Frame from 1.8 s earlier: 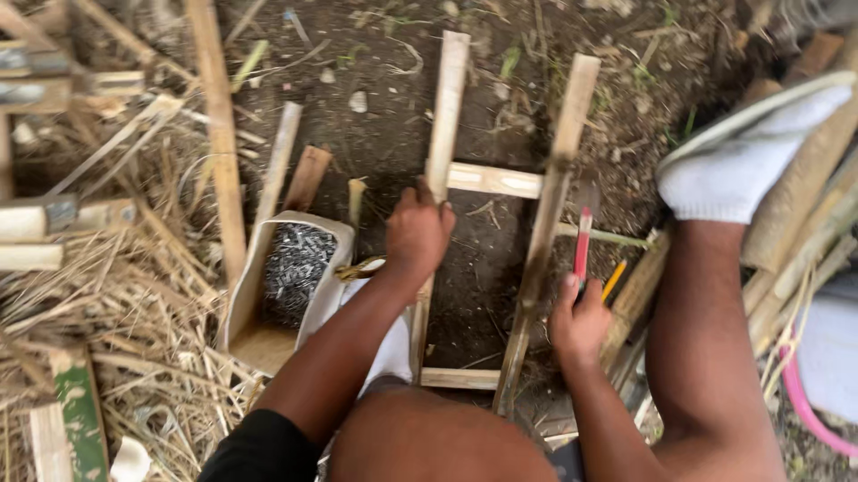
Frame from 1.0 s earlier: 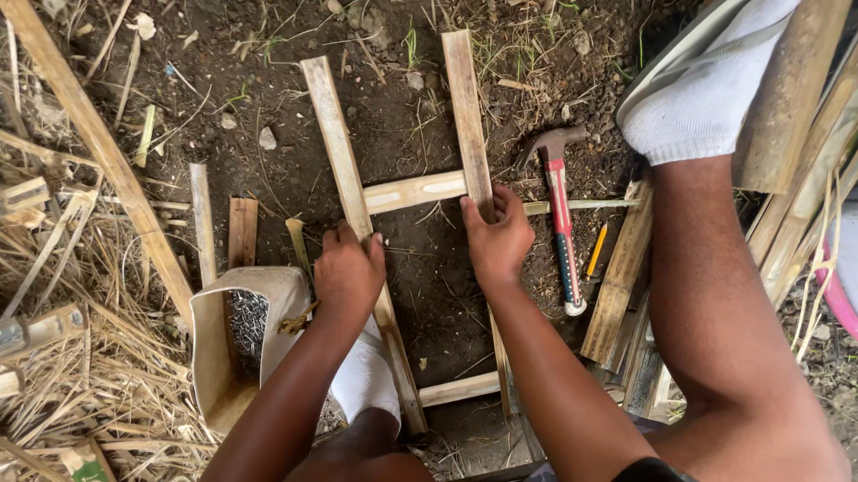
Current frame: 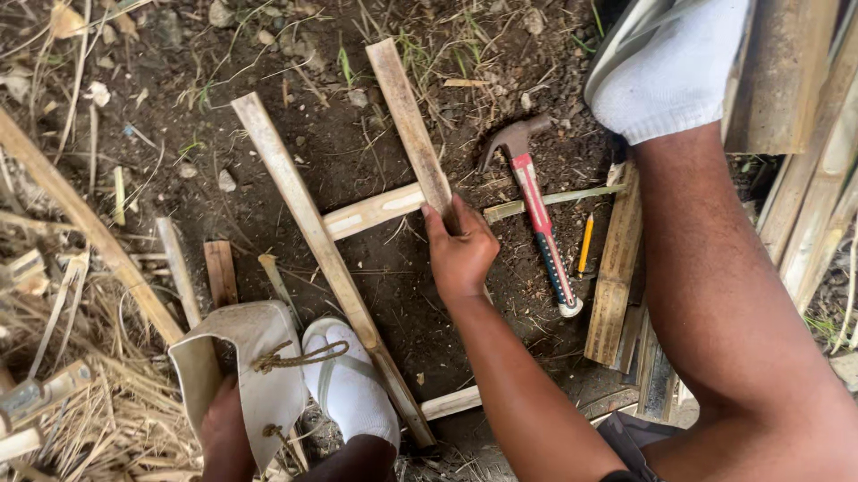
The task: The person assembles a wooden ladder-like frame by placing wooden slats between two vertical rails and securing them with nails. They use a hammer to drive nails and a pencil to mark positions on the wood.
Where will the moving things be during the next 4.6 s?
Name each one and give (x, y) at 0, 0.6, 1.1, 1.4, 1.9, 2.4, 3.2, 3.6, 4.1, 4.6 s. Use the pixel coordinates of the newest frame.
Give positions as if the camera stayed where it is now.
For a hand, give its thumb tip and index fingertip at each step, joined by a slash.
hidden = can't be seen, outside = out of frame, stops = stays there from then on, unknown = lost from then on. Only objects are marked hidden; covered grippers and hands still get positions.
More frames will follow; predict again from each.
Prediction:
ladder-like bamboo frame: (402, 268) (393, 249) (390, 251) (391, 250) (391, 248) (393, 253) (391, 254) (391, 256) (383, 250) (383, 250)
left hand: (252, 401)/(251, 374) (230, 326)/(228, 307) (416, 186)/(403, 158) (413, 185)/(401, 156) (413, 187)/(399, 147) (205, 393)/(202, 384) (196, 387)/(190, 386) (407, 167)/(411, 154) (424, 153)/(430, 157) (432, 152)/(435, 154)
right hand: (431, 209)/(456, 195) (430, 196)/(457, 169) (450, 232)/(469, 203) (444, 230)/(459, 197) (446, 226)/(463, 193) (439, 229)/(456, 197) (439, 226)/(457, 194) (440, 225)/(458, 191) (464, 228)/(483, 197) (540, 257)/(543, 258)

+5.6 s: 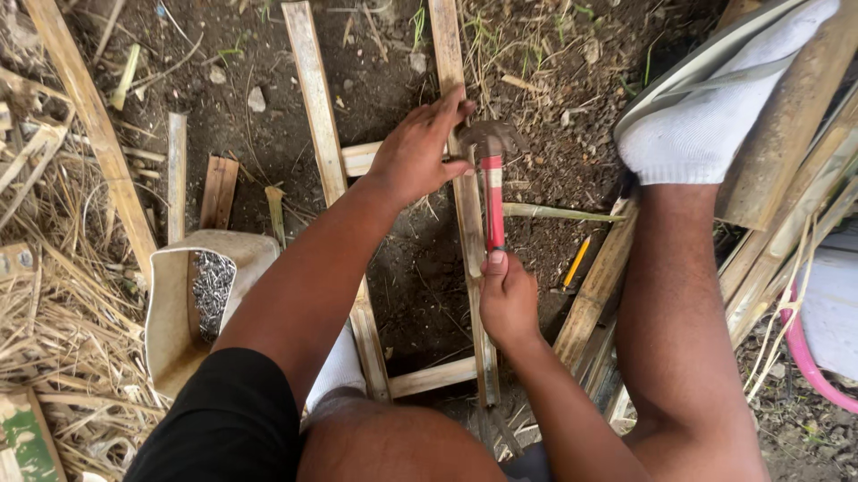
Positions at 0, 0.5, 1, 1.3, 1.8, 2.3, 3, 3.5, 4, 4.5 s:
red-handled claw hammer: (495, 214) (544, 226) (502, 200) (572, 201) (581, 210) (563, 214) (507, 224) stops
ladder-like bamboo frame: (408, 225) (408, 225) (408, 225) (408, 225) (408, 225) (408, 225) (408, 225) (416, 210) (433, 206) (451, 191)
short bamboo slat with green back: (27, 439) (27, 439) (27, 439) (27, 439) (5, 470) (29, 462) (348, 280) (542, 227) (516, 226) (467, 215)
short pale bamboo slat: hidden hidden hidden outside outside (100, 412) outside stops
left hand: (473, 173)/(456, 77) (475, 170)/(464, 83) (470, 171)/(460, 84) (345, 211)/(324, 173) (85, 409)/(52, 404) (85, 435)/(76, 425) (315, 290)/(315, 246) (376, 288)/(350, 263) (371, 263)/(371, 253) (391, 233)/(393, 227)
right hand: (511, 261)/(494, 271) (519, 256)/(508, 262) (515, 250)/(522, 260) (561, 249)/(580, 257) (562, 231)/(572, 215) (533, 242)/(538, 232) (427, 290)/(425, 220) (558, 264)/(575, 235) (536, 260)/(543, 226) (461, 222)/(450, 194)

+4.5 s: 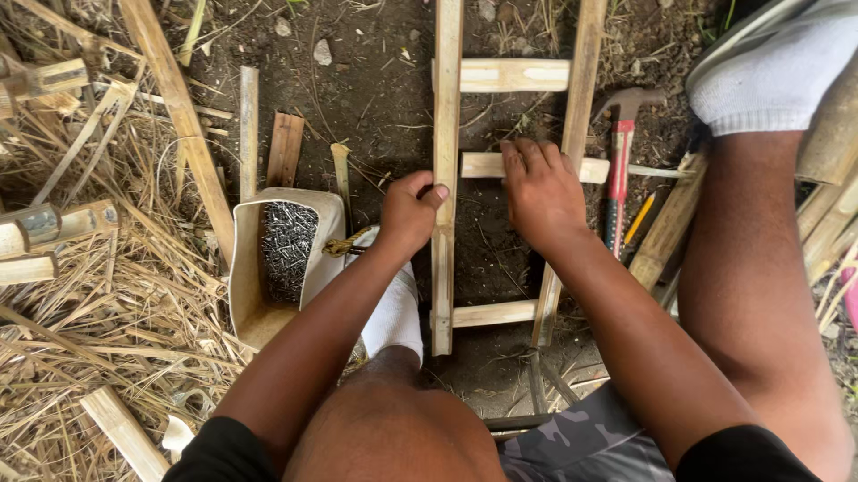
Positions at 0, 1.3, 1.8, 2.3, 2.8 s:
red-handled claw hammer: (619, 171) (619, 171) (622, 172) (702, 178) (560, 253)
short bamboo slat with green back: (534, 167) (502, 172) stops
left hand: (445, 192)/(445, 187) (446, 230)/(438, 222) (270, 291)/(282, 255) (282, 270)/(279, 263) (443, 203)/(450, 187)
right hand: (521, 178)/(511, 148) (521, 180)/(526, 149) (607, 203)/(631, 201) (671, 223)/(660, 224) (557, 281)/(546, 282)

